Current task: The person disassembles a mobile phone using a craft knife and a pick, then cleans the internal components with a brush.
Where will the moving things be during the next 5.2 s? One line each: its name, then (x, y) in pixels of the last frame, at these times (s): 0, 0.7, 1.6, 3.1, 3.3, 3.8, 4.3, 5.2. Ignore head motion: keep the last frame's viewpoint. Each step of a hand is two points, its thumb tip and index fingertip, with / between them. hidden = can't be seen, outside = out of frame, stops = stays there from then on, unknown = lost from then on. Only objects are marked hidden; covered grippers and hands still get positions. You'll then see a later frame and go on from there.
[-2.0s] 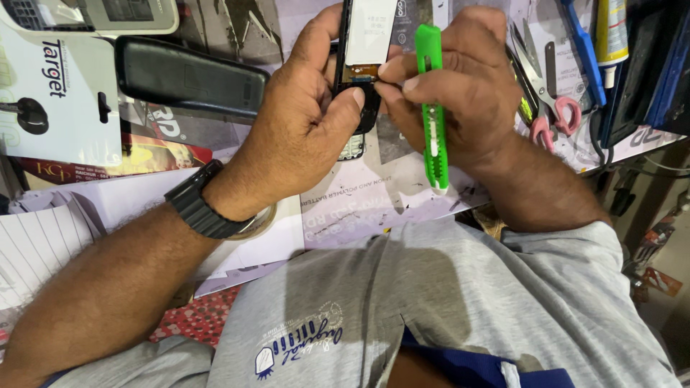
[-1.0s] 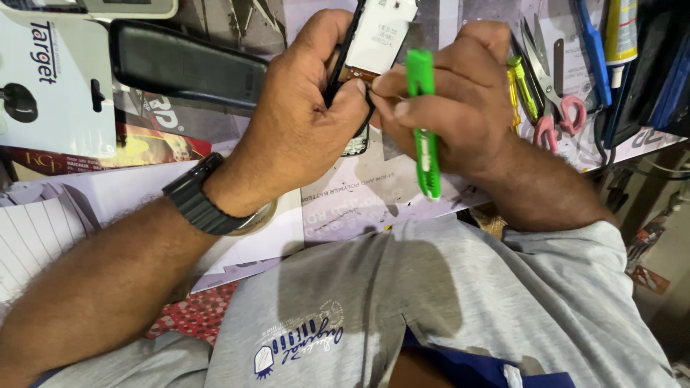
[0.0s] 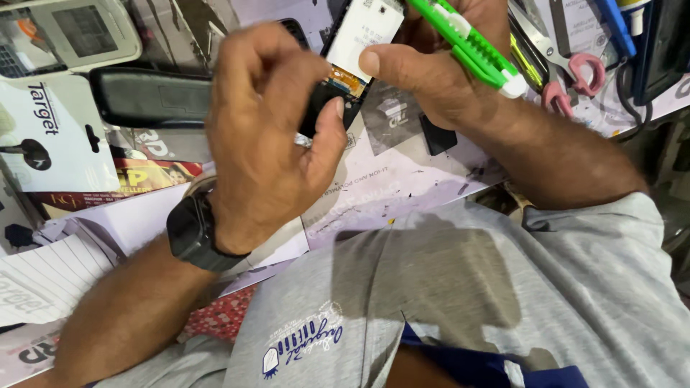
opened black mobile phone: (351, 65) (347, 68) (352, 76) (349, 92) (343, 86) (300, 61) (285, 54) (284, 50)
green craft knife: (466, 43) (449, 57) (457, 65) (455, 64) (470, 54) (440, 139) (395, 150) (394, 140)
left hand: (330, 108)/(321, 65) (327, 115)/(336, 97) (335, 117)/(339, 104) (330, 120)/(330, 92) (324, 120)/(332, 70) (307, 104)/(292, 21) (288, 87)/(272, 23) (295, 83)/(285, 34)
right hand: (366, 57)/(383, 35) (360, 74)/(379, 59) (365, 83)/(377, 66) (372, 67)/(374, 54) (388, 38)/(385, 37) (392, 134)/(404, 93) (349, 132)/(350, 111) (346, 122)/(353, 104)

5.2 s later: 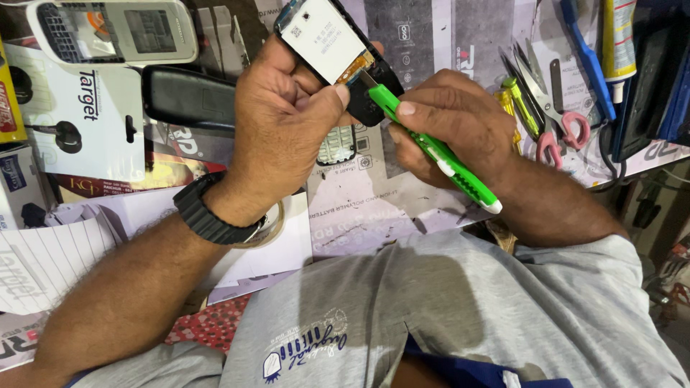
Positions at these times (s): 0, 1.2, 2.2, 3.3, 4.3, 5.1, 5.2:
opened black mobile phone: (339, 57) (336, 57) (330, 54) (342, 61) (348, 71) (337, 61) (339, 61)
green craft knife: (432, 147) (444, 127) (441, 123) (438, 120) (393, 123) (432, 150) (435, 154)
left hand: (342, 88)/(343, 42) (341, 88)/(337, 51) (337, 82)/(334, 40) (343, 90)/(349, 47) (356, 103)/(358, 65) (340, 89)/(335, 27) (341, 88)/(336, 28)
right hand: (385, 127)/(402, 109) (401, 111)/(414, 94) (398, 109)/(411, 92) (379, 108)/(407, 103) (361, 111)/(372, 101) (387, 141)/(388, 125) (386, 145)/(385, 128)

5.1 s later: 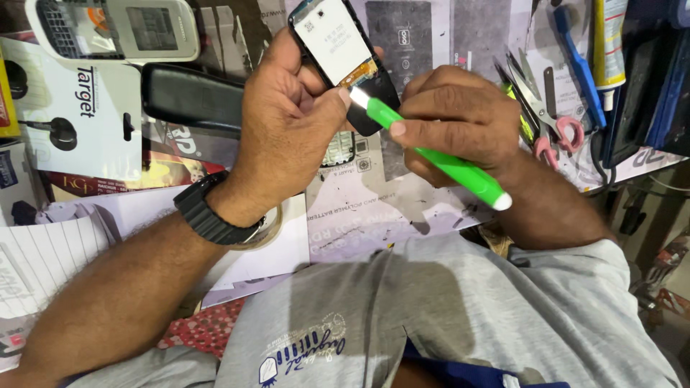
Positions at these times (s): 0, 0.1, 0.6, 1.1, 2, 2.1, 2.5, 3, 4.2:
green craft knife: (436, 152) (438, 156) (444, 148) (442, 147) (450, 145) (450, 144) (447, 146) (445, 145) (436, 146)
left hand: (344, 90)/(343, 28) (346, 89)/(344, 30) (346, 88)/(345, 37) (349, 91)/(348, 42) (348, 91)/(348, 38) (349, 91)/(347, 37) (347, 89)/(346, 35) (346, 90)/(347, 44) (344, 89)/(347, 54)
right hand: (391, 143)/(395, 126) (390, 146)/(392, 129) (401, 135)/(406, 120) (396, 137)/(404, 120) (403, 124)/(412, 113) (402, 124)/(411, 113) (401, 126)/(410, 117) (399, 128)/(408, 115) (388, 136)/(400, 118)

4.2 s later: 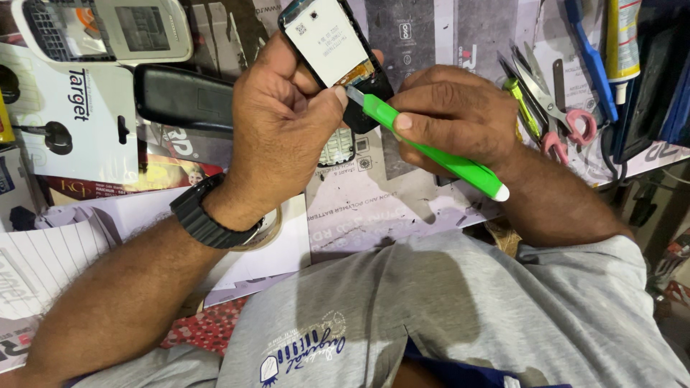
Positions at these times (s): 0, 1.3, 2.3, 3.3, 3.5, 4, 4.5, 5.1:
green craft knife: (433, 145) (438, 71) (439, 149) (425, 151) (427, 150) (426, 152) (429, 149) (428, 146)
left hand: (339, 88)/(341, 52) (340, 85)/(340, 26) (342, 83)/(329, 47) (338, 92)/(324, 49) (341, 84)/(328, 56) (340, 88)/(328, 59) (341, 87)/(329, 54) (341, 82)/(328, 49)
right hand: (384, 135)/(395, 118) (425, 45)/(422, 22) (386, 136)/(398, 114) (376, 138)/(382, 114) (381, 134)/(387, 111) (370, 150)/(384, 119) (373, 133)/(389, 110) (377, 128)/(389, 105)

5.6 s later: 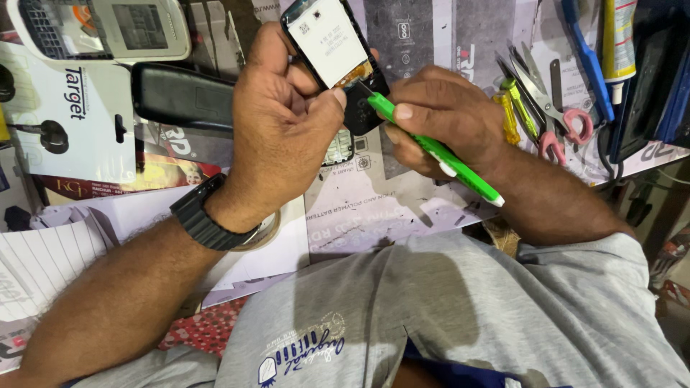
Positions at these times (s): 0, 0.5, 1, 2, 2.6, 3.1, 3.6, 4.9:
opened black mobile phone: (335, 59) (333, 61) (333, 61) (338, 63) (344, 65) (349, 70) stops
green craft knife: (433, 148) (425, 148) (425, 149) (445, 143) (404, 121) (392, 125) (397, 122) (409, 121)
left hand: (337, 85)/(327, 54) (338, 86)/(324, 55) (332, 91)/(323, 51) (335, 91)/(325, 53) (354, 100)/(329, 75) (356, 104)/(335, 81) (355, 104)/(336, 81) (355, 98)/(327, 92)
right hand: (376, 119)/(395, 108) (372, 131)/(391, 109) (369, 131)/(385, 111) (389, 113)/(412, 107) (365, 102)/(382, 104) (355, 120)/(372, 112) (364, 86)/(383, 99) (375, 77)/(394, 88)

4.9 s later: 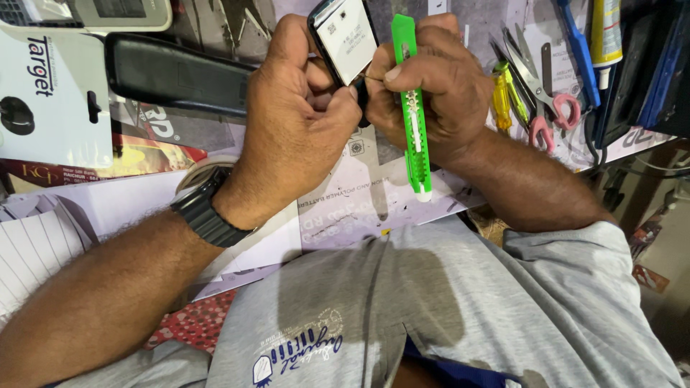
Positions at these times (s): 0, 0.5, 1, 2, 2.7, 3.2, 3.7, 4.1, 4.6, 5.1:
opened black mobile phone: (346, 54) (344, 52) (339, 47) (345, 48) (342, 40) (338, 43) stops
green craft knife: (412, 106) (415, 103) (417, 100) (416, 98) (430, 92) (434, 87) stops
left hand: (353, 81)/(324, 72) (348, 81)/(325, 69) (345, 79)/(323, 58) (348, 80)/(325, 70) (349, 72)/(324, 59) (346, 71)/(321, 55) stops
right hand: (375, 57)/(400, 69) (373, 60)/(403, 67) (355, 81)/(406, 77) (371, 63)/(403, 67) (376, 62)/(416, 55) (380, 57)/(421, 47) (381, 52)/(420, 44) (378, 58)/(417, 47) (381, 56)/(418, 42) (382, 54)/(419, 42)

